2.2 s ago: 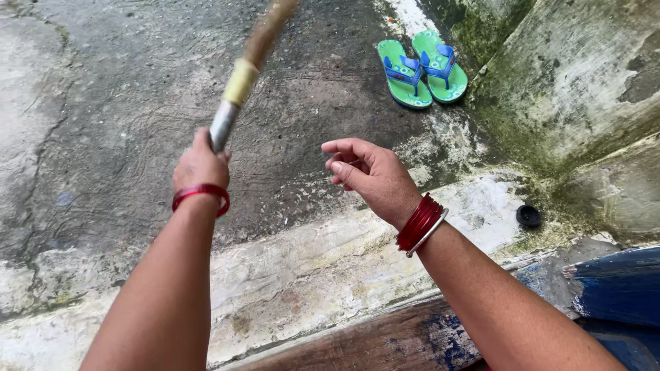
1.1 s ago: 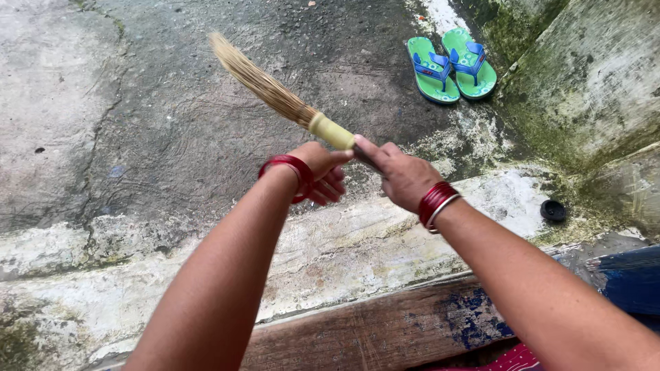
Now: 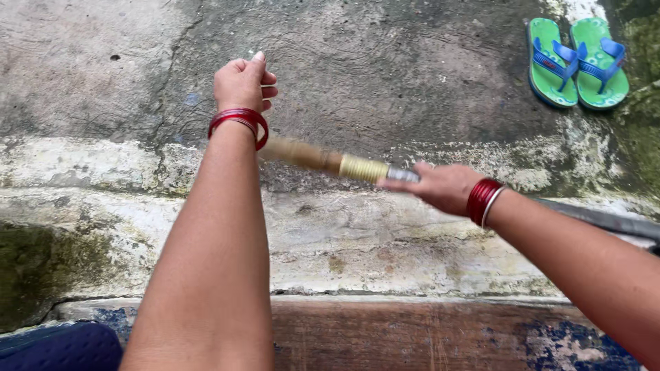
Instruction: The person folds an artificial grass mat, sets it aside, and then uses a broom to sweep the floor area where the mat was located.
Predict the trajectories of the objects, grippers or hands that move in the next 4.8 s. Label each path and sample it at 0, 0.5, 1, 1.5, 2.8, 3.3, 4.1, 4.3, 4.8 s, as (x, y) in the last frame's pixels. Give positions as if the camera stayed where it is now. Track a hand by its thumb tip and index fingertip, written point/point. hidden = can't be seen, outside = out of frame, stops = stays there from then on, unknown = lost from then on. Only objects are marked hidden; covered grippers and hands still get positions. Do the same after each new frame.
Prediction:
straw broom with metal handle: (402, 175) (396, 188) (404, 188) (448, 188) (403, 208) (455, 201) (468, 235) (482, 205) (470, 207)
left hand: (262, 56)/(267, 76) (258, 75)/(264, 82) (270, 78)/(275, 87) (297, 82)/(300, 86) (317, 106)/(313, 110) (338, 118)/(331, 123) (350, 130)/(345, 127) (353, 131)/(349, 128) (347, 131)/(344, 130)
right hand: (422, 187)/(383, 189) (416, 188)/(381, 189) (419, 199)/(382, 197) (464, 211)/(424, 202) (426, 221)/(386, 210) (472, 223)/(427, 212) (494, 243)/(449, 235) (502, 229)/(458, 217) (491, 221)/(450, 210)

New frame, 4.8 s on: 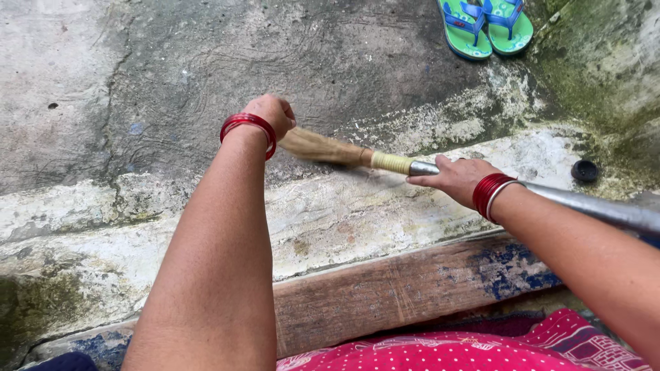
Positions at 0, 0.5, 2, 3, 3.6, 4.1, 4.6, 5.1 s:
straw broom with metal handle: (423, 169) (337, 101) (250, 125) (263, 101) (239, 59) (297, 139) (259, 147) (248, 100)
left hand: (294, 124)/(292, 124) (329, 76)/(330, 83) (255, 138)/(257, 111) (274, 109)/(261, 81) (250, 63)/(229, 40) (245, 89)/(218, 90) (182, 148)/(168, 158) (248, 164)/(220, 146)
right hand: (444, 177)/(406, 176) (327, 126)/(334, 71) (310, 146)/(300, 135) (323, 145)/(312, 134) (325, 141)/(319, 120) (373, 156)/(341, 148) (345, 140)/(311, 131) (323, 121)/(293, 101)

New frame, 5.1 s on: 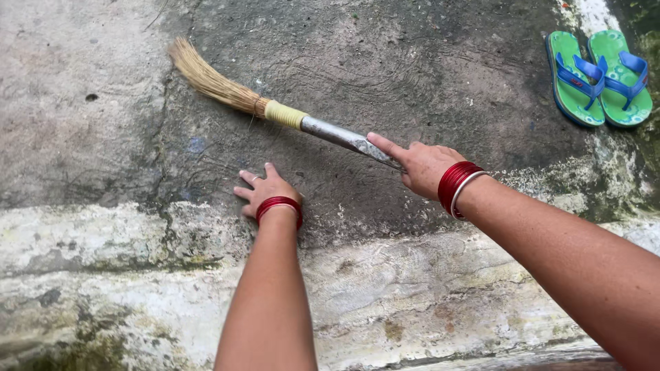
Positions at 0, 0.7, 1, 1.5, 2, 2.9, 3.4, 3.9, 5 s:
straw broom with metal handle: (320, 129) (313, 139) (318, 132) (310, 123) (368, 168) (262, 69) (241, 114) (178, 113) (51, 279)
left hand: (298, 193)/(267, 165) (307, 211)/(279, 177) (290, 225)/(272, 193) (296, 198)/(289, 203) (290, 195)/(281, 200) (203, 215)/(197, 218) (119, 119)/(110, 128) (124, 137)/(133, 152) (23, 116)/(31, 131)
right hand: (408, 171)/(373, 139) (413, 186)/(360, 144) (410, 183)/(366, 137) (354, 121)/(387, 144) (443, 135)/(403, 157) (356, 107)/(305, 107) (351, 123)/(291, 136) (307, 148)/(258, 153) (222, 231)/(158, 235)

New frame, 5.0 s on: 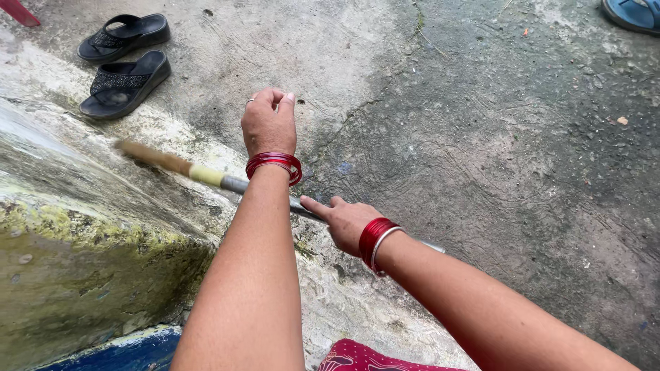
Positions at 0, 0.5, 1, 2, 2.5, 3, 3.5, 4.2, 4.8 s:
straw broom with metal handle: (235, 185) (240, 163) (233, 184) (297, 203) (365, 111) (423, 129) (477, 151) (478, 141) (461, 145)
left hand: (290, 93)/(286, 101) (287, 99)/(283, 108) (293, 96)/(289, 108) (306, 111)/(298, 119) (305, 130)/(303, 130) (310, 123)/(306, 128) (377, 129)/(371, 130) (405, 126)/(392, 121) (411, 135)/(403, 131)
right hand: (335, 225)/(298, 200) (337, 213)/(301, 190) (333, 228)/(283, 216) (348, 238)/(305, 224) (404, 199)/(375, 169) (465, 216)/(434, 187) (538, 232)/(506, 207) (521, 240)/(483, 202) (522, 251)/(488, 212)

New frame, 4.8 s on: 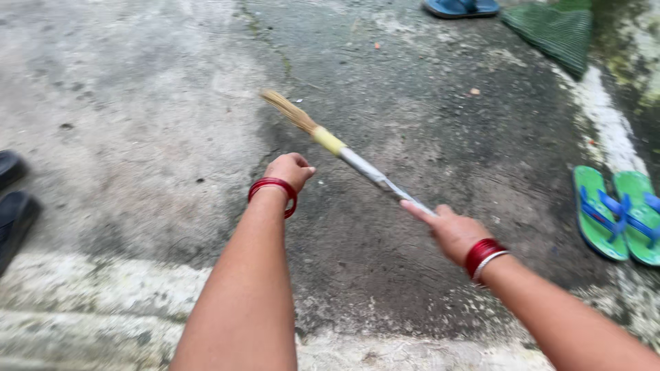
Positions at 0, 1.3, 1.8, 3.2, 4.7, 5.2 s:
straw broom with metal handle: (358, 164) (336, 158) (326, 197) (277, 158) (376, 193) (326, 163)
left hand: (313, 172)/(306, 169) (326, 182)/(326, 168) (296, 203)/(306, 192) (263, 176)/(267, 166) (351, 197)/(359, 189) (310, 182)/(310, 176)
right hand: (440, 231)/(402, 211) (419, 178)/(417, 165) (419, 170)/(415, 158) (403, 161)/(397, 150) (418, 151)/(413, 139) (397, 155)/(390, 141)

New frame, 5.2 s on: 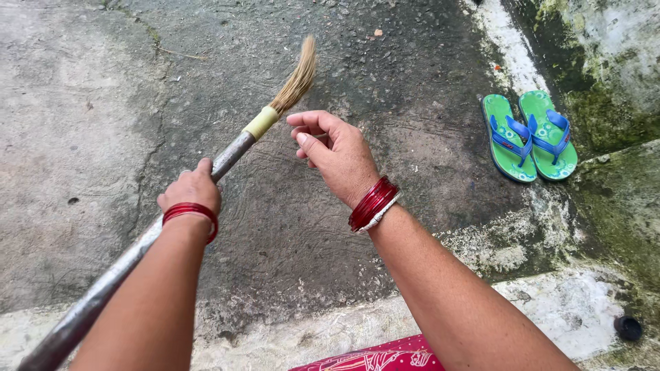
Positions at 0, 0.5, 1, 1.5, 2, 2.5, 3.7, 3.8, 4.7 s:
straw broom with metal handle: (233, 153) (236, 190) (288, 126) (387, 203) (365, 194) (390, 221) (345, 197) (341, 169) (315, 159)
left hand: (218, 182)/(219, 172) (209, 212)/(208, 206) (286, 150)/(288, 157) (182, 130)/(188, 133) (187, 141)/(188, 143) (191, 150)/(191, 150) (144, 149)/(150, 157) (148, 149)/(152, 159) (176, 151)/(179, 158)
right hand: (301, 137)/(289, 120) (279, 157)/(267, 139) (317, 187)/(323, 153) (440, 207)/(439, 199) (411, 211)/(414, 206) (441, 212)/(437, 207) (397, 212)/(397, 204) (385, 207)/(392, 196) (300, 202)/(316, 202)

